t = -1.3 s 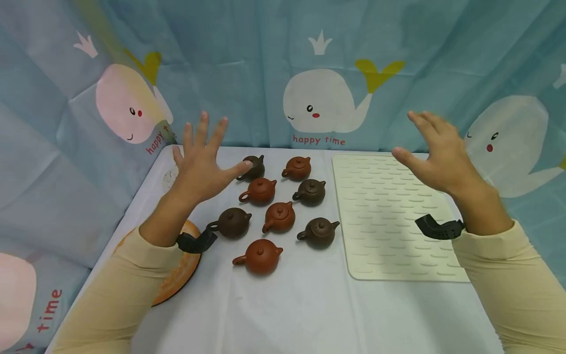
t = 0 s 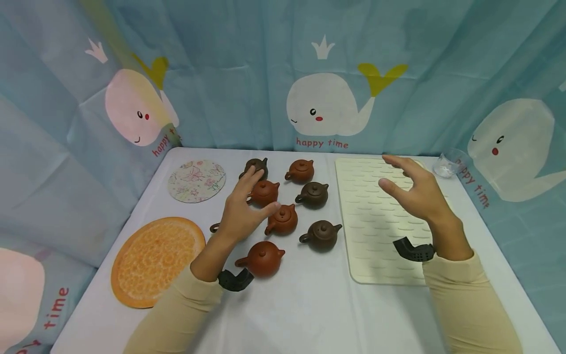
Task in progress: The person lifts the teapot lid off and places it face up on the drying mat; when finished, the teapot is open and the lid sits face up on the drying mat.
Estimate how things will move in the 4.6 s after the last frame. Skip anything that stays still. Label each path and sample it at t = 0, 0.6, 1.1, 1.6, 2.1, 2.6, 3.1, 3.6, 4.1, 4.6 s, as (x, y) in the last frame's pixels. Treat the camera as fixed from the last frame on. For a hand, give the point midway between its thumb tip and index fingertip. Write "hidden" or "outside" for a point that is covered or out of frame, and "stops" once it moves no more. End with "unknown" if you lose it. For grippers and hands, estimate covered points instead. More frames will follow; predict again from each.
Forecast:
dark brown teapot lid: (323, 230) (323, 230) (323, 230) (323, 230) (323, 230) (323, 230) (323, 230) (323, 232) (324, 223) (333, 210)
left hand: (264, 186) (281, 201) (295, 217) (302, 229) (303, 234) (303, 238) stops
right hand: (378, 169) (367, 182) (354, 195) (340, 205) (328, 216) (321, 226) (316, 231) (316, 232) (321, 221) (334, 213)

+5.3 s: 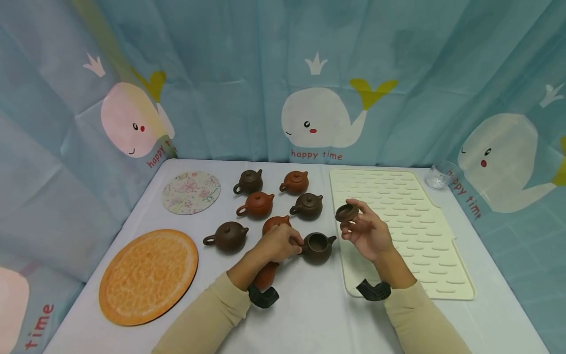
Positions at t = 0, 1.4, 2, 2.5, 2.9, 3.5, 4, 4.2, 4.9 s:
dark brown teapot lid: (347, 212) (426, 220) (437, 240) (439, 258) (436, 261) stops
left hand: (297, 250) (297, 250) (298, 250) (298, 250) (297, 250) (284, 242) (254, 235) (241, 237) (227, 261)
right hand: (349, 208) (424, 222) (435, 243) (433, 261) (431, 265) (439, 249) (425, 236) (412, 234) (347, 239)

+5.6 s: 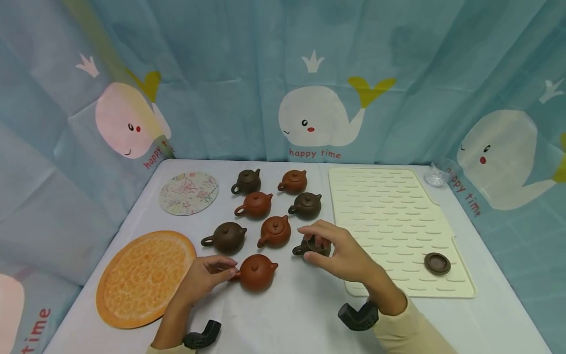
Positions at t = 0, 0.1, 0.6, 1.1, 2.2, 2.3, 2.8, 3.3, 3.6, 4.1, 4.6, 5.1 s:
red clay teapot lid: (256, 266) (256, 266) (256, 266) (256, 266) (254, 262) (253, 261) (267, 240) (292, 230) (306, 225) (345, 224) (390, 229) (402, 247)
right hand: (296, 247) (289, 249) (262, 264) (247, 269) (249, 263) (250, 261) (269, 244) (291, 224) (308, 218) (341, 222) (385, 231) (397, 249)

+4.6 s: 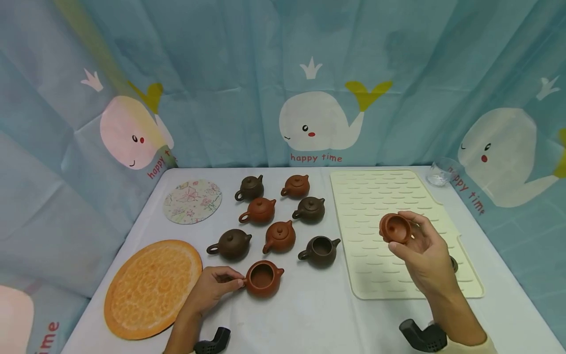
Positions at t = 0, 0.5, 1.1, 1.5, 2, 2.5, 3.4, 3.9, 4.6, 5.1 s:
red clay teapot lid: (395, 229) (408, 248) (405, 268) (405, 271) (405, 272) (404, 268) (402, 264) stops
left hand: (236, 284) (237, 283) (237, 283) (237, 283) (238, 282) (238, 282) (237, 279) (239, 254) (257, 243) (260, 246)
right hand: (390, 231) (403, 250) (399, 270) (398, 273) (398, 274) (399, 269) (406, 262) (391, 233) (337, 210) (310, 210)

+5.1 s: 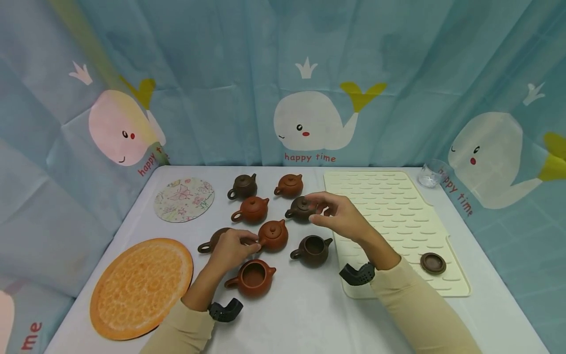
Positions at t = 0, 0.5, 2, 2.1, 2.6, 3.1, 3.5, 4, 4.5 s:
small red clay teapot lid: (272, 230) (272, 230) (272, 232) (272, 230) (278, 219) (288, 209) (301, 204) (319, 199) (352, 196)
right hand: (303, 210) (283, 215) (264, 230) (264, 228) (275, 218) (285, 210) (296, 199) (312, 194) (345, 198)

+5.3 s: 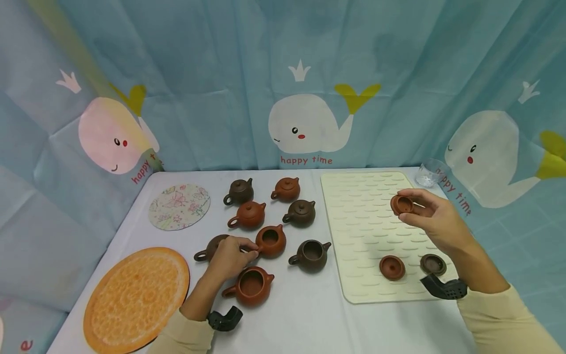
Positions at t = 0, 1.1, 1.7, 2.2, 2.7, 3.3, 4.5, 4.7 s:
small red clay teapot lid: (402, 206) (417, 224) (417, 232) stops
left hand: (252, 253) (251, 254) (251, 254) (252, 254) (251, 255) (238, 248) (194, 247) (196, 249)
right hand: (396, 207) (411, 224) (411, 235) (412, 237) (417, 231) (403, 211) (347, 204) (329, 207)

